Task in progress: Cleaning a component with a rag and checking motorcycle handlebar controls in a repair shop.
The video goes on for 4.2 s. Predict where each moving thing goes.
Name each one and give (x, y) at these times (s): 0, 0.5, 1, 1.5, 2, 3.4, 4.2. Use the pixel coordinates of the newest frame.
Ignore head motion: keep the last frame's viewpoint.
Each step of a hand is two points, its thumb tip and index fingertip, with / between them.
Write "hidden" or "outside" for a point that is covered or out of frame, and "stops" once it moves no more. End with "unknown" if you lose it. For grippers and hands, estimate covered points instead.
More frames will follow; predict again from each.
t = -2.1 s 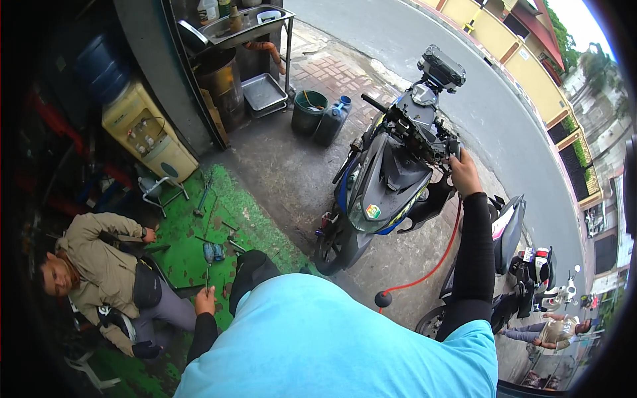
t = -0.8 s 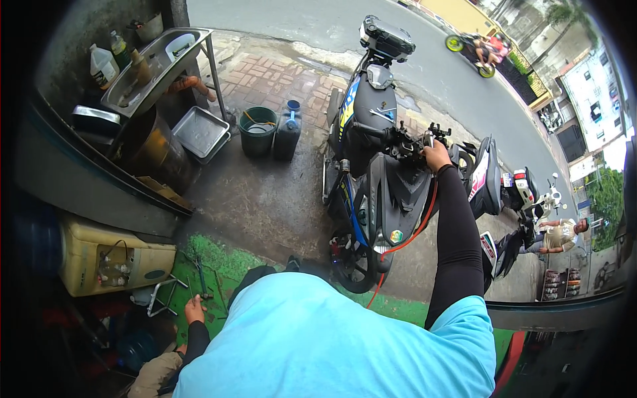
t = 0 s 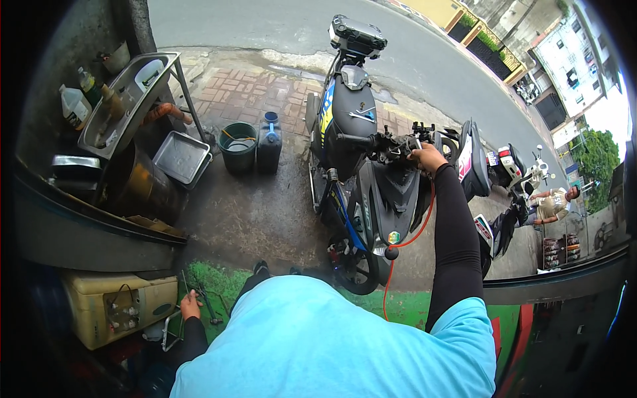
air blow gun with orange hose: (416, 146) (420, 150) (420, 150) (399, 163) (400, 173) (374, 165) (411, 160)
screwdriver: (186, 285) (188, 274) (187, 274) (189, 273) (187, 269) (189, 273) (186, 261)
left hand: (192, 290)/(196, 297) (192, 282)/(197, 289) (191, 280)/(196, 287) (194, 280)/(198, 288) (193, 276)/(197, 284) (194, 280)/(199, 288) (190, 267)/(194, 276)
right hand: (413, 153)/(411, 153) (412, 155)/(409, 153) (415, 157)/(413, 158) (399, 171)/(400, 168) (396, 184)/(403, 173) (372, 181)/(377, 163) (406, 167)/(407, 161)

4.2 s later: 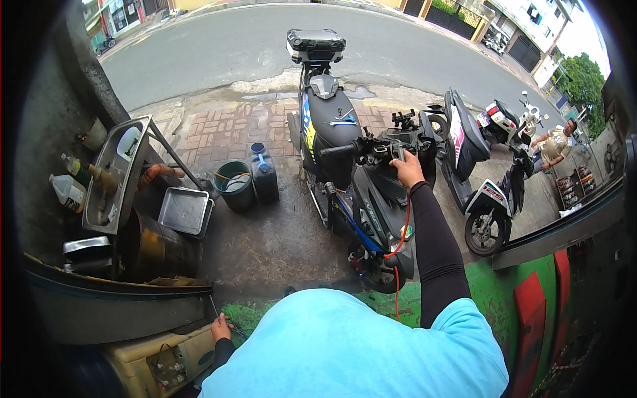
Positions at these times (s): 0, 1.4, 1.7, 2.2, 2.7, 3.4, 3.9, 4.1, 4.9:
air blow gun with orange hose: (399, 154) (413, 147) (404, 161) (392, 167) (384, 167) (356, 186) (355, 178) (357, 175) (365, 175)
screwdriver: (215, 308) (220, 316) (220, 314) (219, 313) (218, 312) (201, 303) (205, 284) (200, 272) (192, 265)
left hand: (221, 313)/(227, 320) (227, 321)/(233, 327) (227, 319)/(234, 326) (225, 318)/(232, 324) (225, 317)/(231, 324) (206, 306)/(212, 314) (210, 288)/(215, 295) (204, 277)/(208, 285) (193, 269)/(198, 278)
right hand: (396, 162)/(396, 156) (408, 156)/(407, 151) (395, 170)/(395, 161) (394, 172)/(394, 164) (385, 173)/(388, 159) (351, 188)/(359, 186) (350, 183)/(362, 179) (351, 180)/(364, 177) (358, 177)/(372, 175)

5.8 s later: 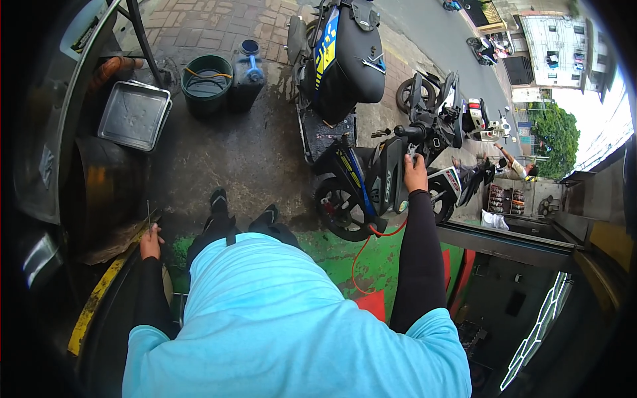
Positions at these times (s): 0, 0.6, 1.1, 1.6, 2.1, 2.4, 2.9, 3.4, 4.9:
air blow gun with orange hose: (413, 154) (409, 158) (413, 156) (418, 157) (416, 166) (421, 159) (426, 151) (423, 157) (421, 149)
screwdriver: (149, 216) (163, 228) (162, 225) (162, 222) (178, 248) (187, 246) (190, 244) (185, 244) (185, 250)
left hand: (154, 224)/(158, 232) (167, 234)/(172, 243) (167, 231)/(171, 241) (166, 225)/(171, 233) (185, 252)/(190, 260) (194, 248)/(199, 255) (196, 247)/(201, 252) (191, 246)/(196, 252) (193, 254)/(198, 258)
right hand: (408, 155)/(415, 156) (404, 159)/(412, 162) (407, 157)/(417, 160) (409, 160)/(417, 160) (409, 167)/(420, 166) (416, 162)/(423, 163) (427, 149)/(425, 157) (416, 161)/(427, 161) (414, 150)/(427, 153)

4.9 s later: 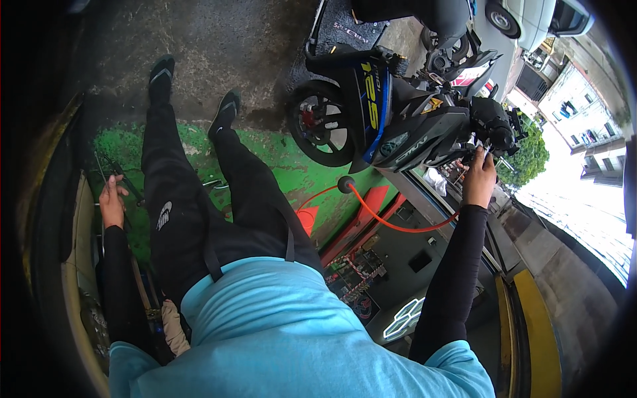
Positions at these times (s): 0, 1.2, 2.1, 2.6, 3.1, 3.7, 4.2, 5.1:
air blow gun with orange hose: (484, 149) (482, 166) (484, 158) (478, 157) (482, 162) (484, 165) (484, 188) (473, 189)
screwdriver: (102, 169) (99, 167) (91, 169) (80, 167) (80, 160) (76, 157) (68, 154) hidden
left hand: (111, 176)/(120, 177) (109, 175)/(118, 176) (101, 177)/(111, 177) (90, 174)/(99, 174) (90, 170)/(100, 171) (87, 168)/(97, 169) (78, 165)/(88, 166) unknown
right hand: (480, 149)/(482, 154) (479, 174)/(483, 166) (480, 158)/(486, 156) (474, 157)/(481, 157) (477, 164)/(480, 159) (481, 168)/(481, 162) (489, 193)/(472, 198) (483, 197)/(477, 179)

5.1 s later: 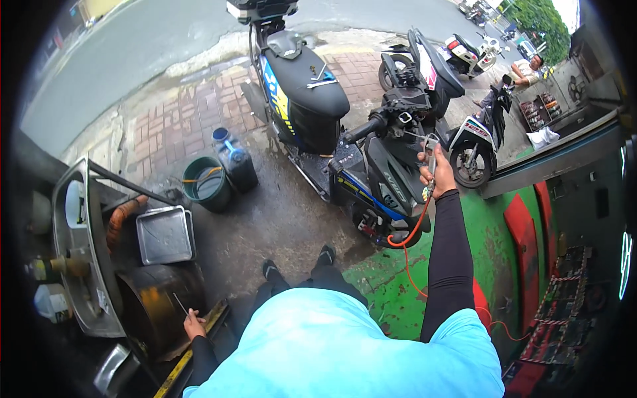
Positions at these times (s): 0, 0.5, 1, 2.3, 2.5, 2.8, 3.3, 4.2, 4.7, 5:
air blow gun with orange hose: (431, 154) (437, 131) (434, 124) (434, 117) (437, 118) (436, 118) (434, 116) (429, 115) (438, 116) (440, 120)
screwdriver: (181, 304) (203, 276) (219, 296) (220, 292) (218, 292) (218, 290) stops
left hand: (190, 308)/(199, 312) (211, 283)/(219, 288) (229, 299)/(236, 304) (229, 296)/(236, 300) (228, 295)/(235, 300) (227, 294)/(234, 298) stops
right hand: (443, 145)/(426, 146) (440, 119)/(424, 128) (436, 113)/(425, 125) (435, 107)/(427, 122) (438, 107)/(431, 122) (438, 106)/(431, 121) (436, 106)/(429, 120) (432, 104)/(423, 118) (439, 106)/(431, 121) (441, 110)/(432, 124)

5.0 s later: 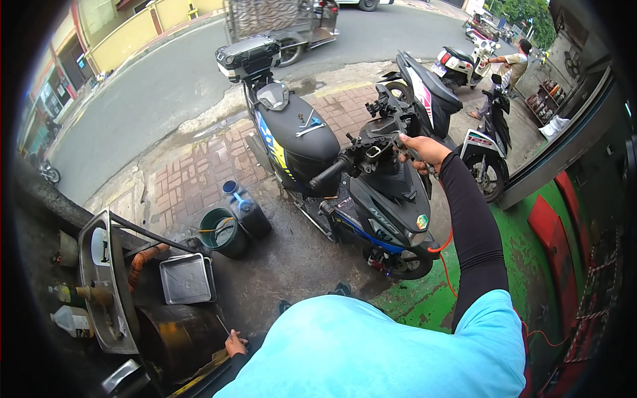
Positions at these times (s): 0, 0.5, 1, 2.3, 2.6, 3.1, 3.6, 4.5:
air blow gun with orange hose: (404, 145) (394, 147) (394, 145) (389, 147) (389, 141) (394, 142) (406, 142) (380, 149)
screwdriver: (223, 325) (222, 326) (223, 328) (226, 326) (232, 323) (238, 320) stops
left hand: (231, 329)/(239, 333) (230, 329)/(238, 333) (231, 330)/(239, 334) (234, 330)/(242, 334) (241, 327)/(249, 332) (247, 324)/(254, 328) stops
right hand: (401, 135)/(398, 152) (394, 136)/(393, 152) (393, 133)/(390, 150) (387, 137)/(387, 154) (386, 136)/(386, 153) (391, 134)/(389, 152) (407, 131)/(396, 148) (381, 149)/(386, 164)

